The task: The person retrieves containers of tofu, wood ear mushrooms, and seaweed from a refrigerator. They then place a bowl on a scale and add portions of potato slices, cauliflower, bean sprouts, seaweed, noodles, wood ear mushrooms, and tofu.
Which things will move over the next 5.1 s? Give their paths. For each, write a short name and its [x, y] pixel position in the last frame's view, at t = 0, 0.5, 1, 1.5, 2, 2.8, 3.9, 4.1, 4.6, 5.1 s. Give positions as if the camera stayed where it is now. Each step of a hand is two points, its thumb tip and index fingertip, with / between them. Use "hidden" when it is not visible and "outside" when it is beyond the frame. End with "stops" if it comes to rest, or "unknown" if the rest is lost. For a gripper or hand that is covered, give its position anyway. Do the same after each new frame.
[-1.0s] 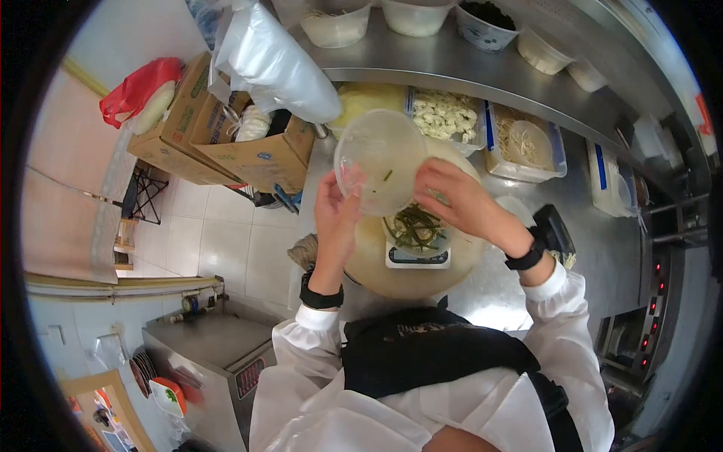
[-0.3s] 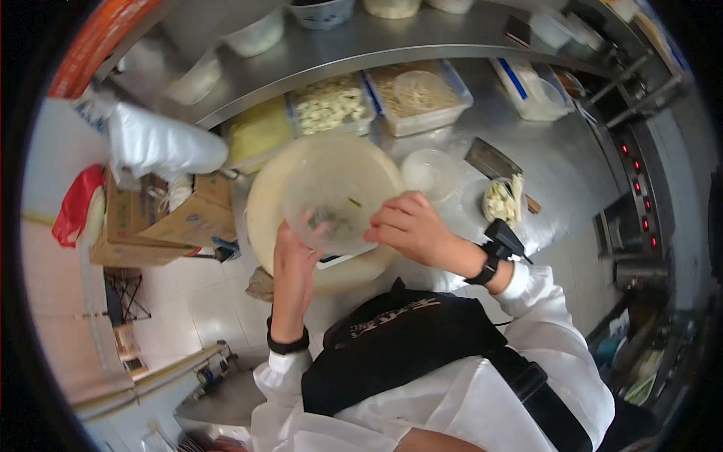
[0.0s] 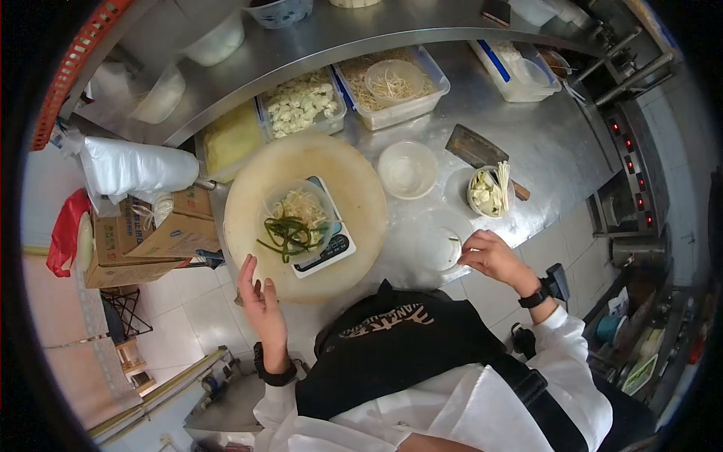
clear plastic bowl: [435, 249] [424, 184] [436, 238] [427, 230] stops
handful of yellow noodles: hidden hidden hidden hidden hidden outside [291, 220] [302, 204] [292, 221] [292, 221]
left hand: [267, 279]/[251, 257] [300, 246]/[280, 221] [304, 249]/[296, 226] [294, 256]/[288, 236] [283, 270]/[273, 259] [307, 269]/[289, 246] [277, 237]/[263, 215] [293, 226]/[289, 207] [263, 241]/[257, 225] [267, 236]/[262, 226]
right hand: [466, 266]/[462, 262] [456, 208]/[452, 205] [468, 247]/[464, 245] [474, 32]/[469, 25] outside outside [269, 201]/[266, 203] [265, 81]/[258, 82] outside outside

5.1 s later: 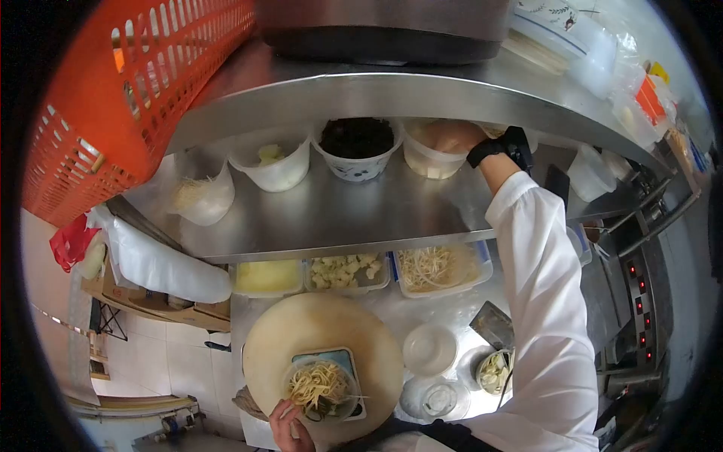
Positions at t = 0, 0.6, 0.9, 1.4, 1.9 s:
white tofu pieces: hidden [450, 139] [373, 290] [330, 385] [330, 385]
left hand: [301, 419]/[297, 408] [258, 438]/[255, 427] [242, 419]/[235, 407] [262, 406]/[253, 393] [262, 401]/[255, 391]
right hand: [426, 152]/[426, 129] [441, 135]/[440, 129] [352, 299]/[349, 290] [326, 228]/[320, 220] [346, 126]/[351, 119]

